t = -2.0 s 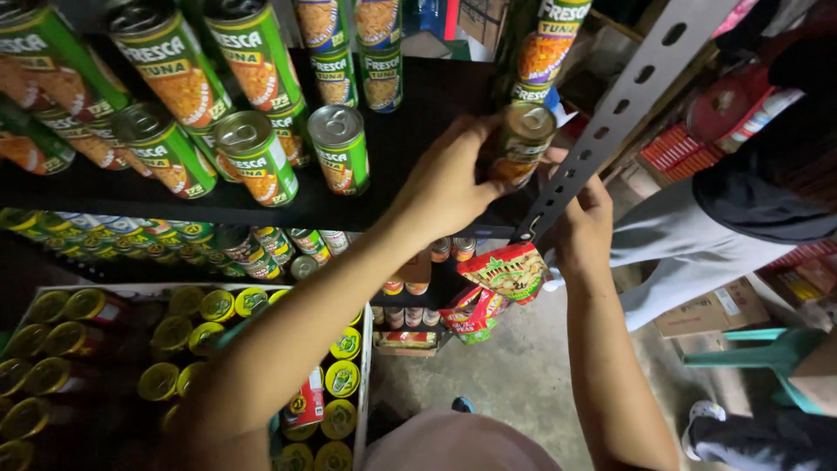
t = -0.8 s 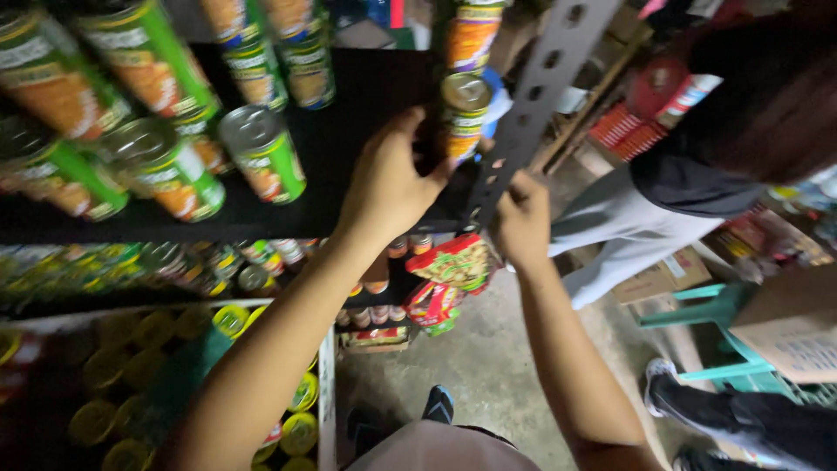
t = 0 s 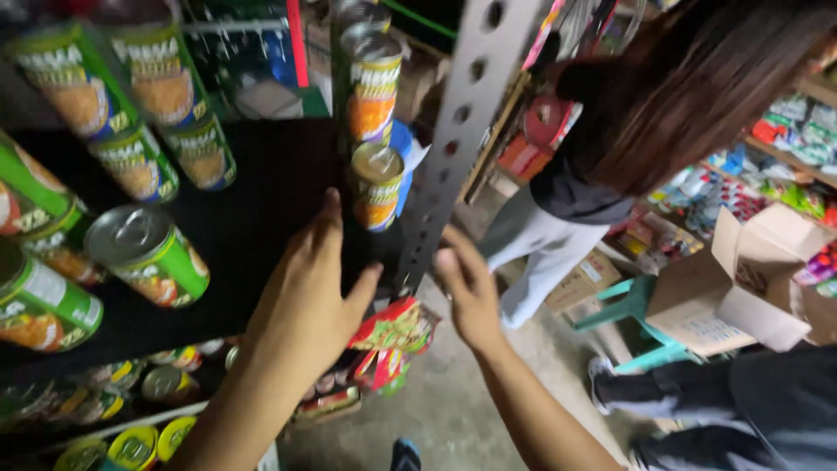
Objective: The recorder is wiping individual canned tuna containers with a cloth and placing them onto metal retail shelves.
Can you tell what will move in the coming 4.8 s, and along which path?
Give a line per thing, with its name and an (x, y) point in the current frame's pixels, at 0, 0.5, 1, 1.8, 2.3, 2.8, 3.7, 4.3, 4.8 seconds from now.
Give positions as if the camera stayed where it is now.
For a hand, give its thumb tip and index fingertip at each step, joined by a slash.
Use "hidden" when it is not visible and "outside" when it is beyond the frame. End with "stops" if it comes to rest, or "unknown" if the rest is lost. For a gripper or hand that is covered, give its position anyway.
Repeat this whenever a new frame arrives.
left hand: (373, 263)/(325, 192) outside outside outside outside outside outside outside outside
right hand: (435, 261)/(430, 234) (428, 387)/(448, 359) outside outside outside outside outside outside outside

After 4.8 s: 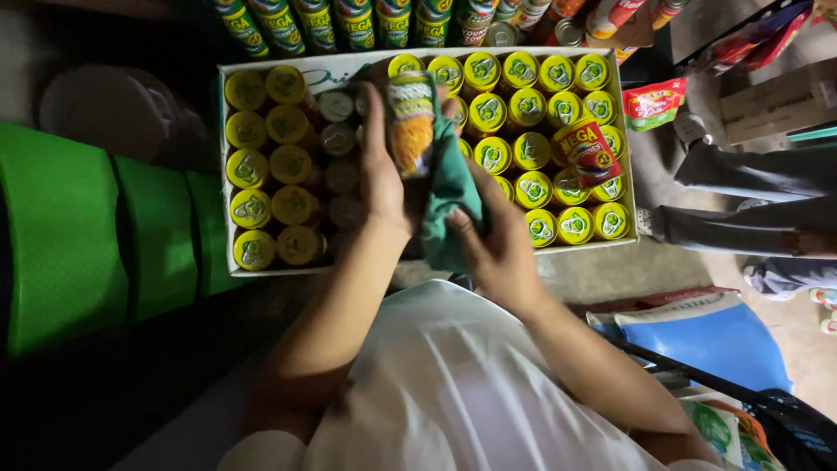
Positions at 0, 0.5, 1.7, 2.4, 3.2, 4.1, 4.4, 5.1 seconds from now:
Fresca tuna can with purple band: (412, 124) (433, 115) (428, 119) (466, 164) (458, 164) (463, 166) (481, 174) outside
green cloth: (451, 190) (482, 189) (498, 208) (498, 180) (546, 156) (547, 132) stops
left hand: (367, 93)/(432, 83) (398, 111)/(460, 102) (433, 145)/(419, 105) (459, 185)/(478, 127) (449, 190)/(452, 130) (443, 165)/(450, 129) (480, 215)/(486, 158) outside
right hand: (456, 207)/(466, 154) (482, 214)/(491, 163) (496, 228)/(494, 188) (498, 227)/(501, 149) (537, 202)/(560, 125) (489, 206)/(496, 168) (496, 201)/(529, 149) outside

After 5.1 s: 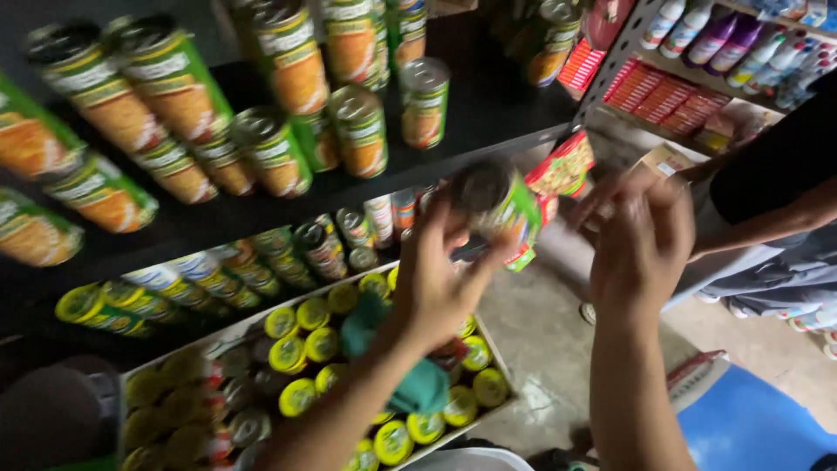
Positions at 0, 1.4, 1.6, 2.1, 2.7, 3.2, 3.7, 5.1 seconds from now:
Fresca tuna can with purple band: (497, 209) outside outside outside hidden hidden hidden hidden
green cloth: (399, 360) (399, 360) (399, 360) (399, 360) (399, 360) (399, 360) (362, 334) (366, 348)
left hand: (514, 247)/(477, 184) (551, 35)/outside (561, 31)/outside (560, 29)/outside (428, 323)/(438, 311) (211, 441)/(200, 416) (226, 399)/(213, 362) (167, 437)/(216, 409)
right hand: (636, 198)/(629, 199) outside outside outside (635, 69)/(633, 73) (313, 415)/(290, 382) (286, 424)/(265, 387) (322, 401)/(333, 378)

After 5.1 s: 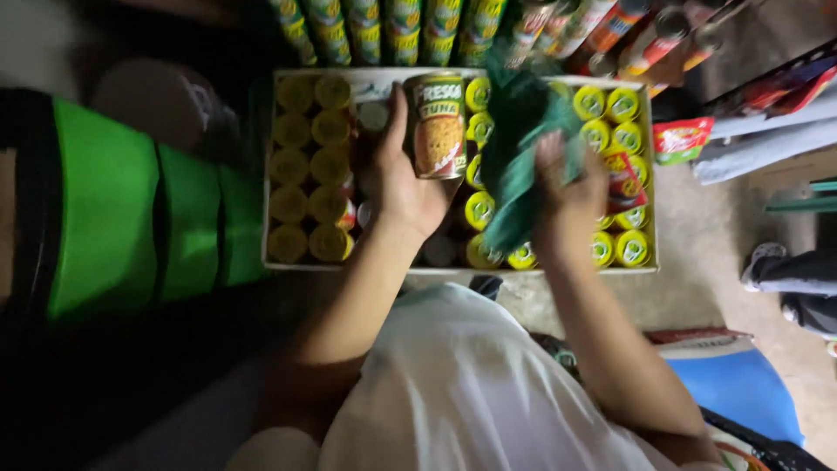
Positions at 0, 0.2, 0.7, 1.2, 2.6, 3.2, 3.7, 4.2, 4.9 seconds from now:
green Fresca tuna can: (438, 126) (465, 133) (480, 142) (470, 137) (449, 125) (458, 124) (423, 119) (317, 108) (299, 114)
green cloth: (523, 147) (568, 117) (516, 141) (492, 173) (494, 197) (481, 213) (461, 197) (429, 174) (353, 144)
left hand: (391, 93)/(446, 94) (418, 104)/(461, 93) (455, 138)/(488, 127) (463, 144)/(470, 126) (415, 108)/(449, 108) (453, 127)/(456, 117) (412, 129)/(415, 120) (337, 140)/(304, 73) (285, 134)/(278, 70)
right hand: (539, 147)/(544, 137) (585, 122)/(571, 110) (529, 148)/(517, 135) (498, 193)/(502, 163) (495, 216)/(506, 170) (479, 238)/(492, 176) (442, 210)/(457, 148) (391, 190)/(395, 147) (315, 178)/(293, 107)

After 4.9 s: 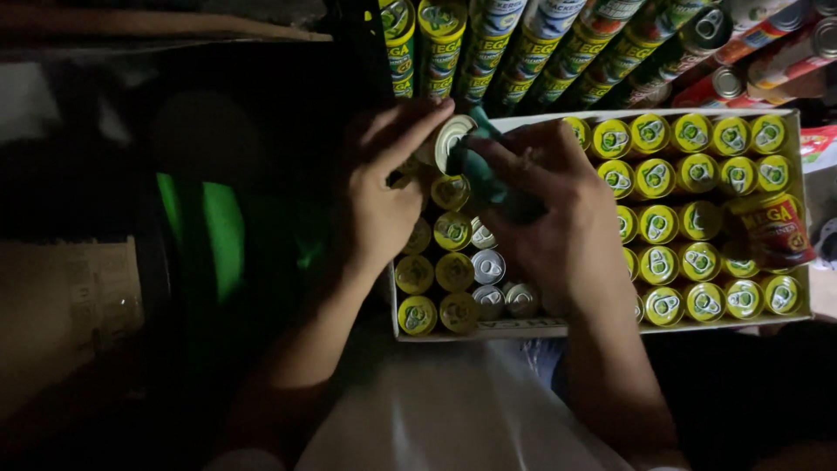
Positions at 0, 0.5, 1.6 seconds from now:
green Fresca tuna can: (452, 145) (456, 165) (524, 130)
green cloth: (487, 170) (485, 180) (660, 171)
left hand: (423, 167)/(445, 100) (427, 181)/(454, 119) (538, 155)/(497, 88)
right hand: (480, 217)/(468, 142) (479, 232)/(474, 138) (651, 188)/(675, 145)

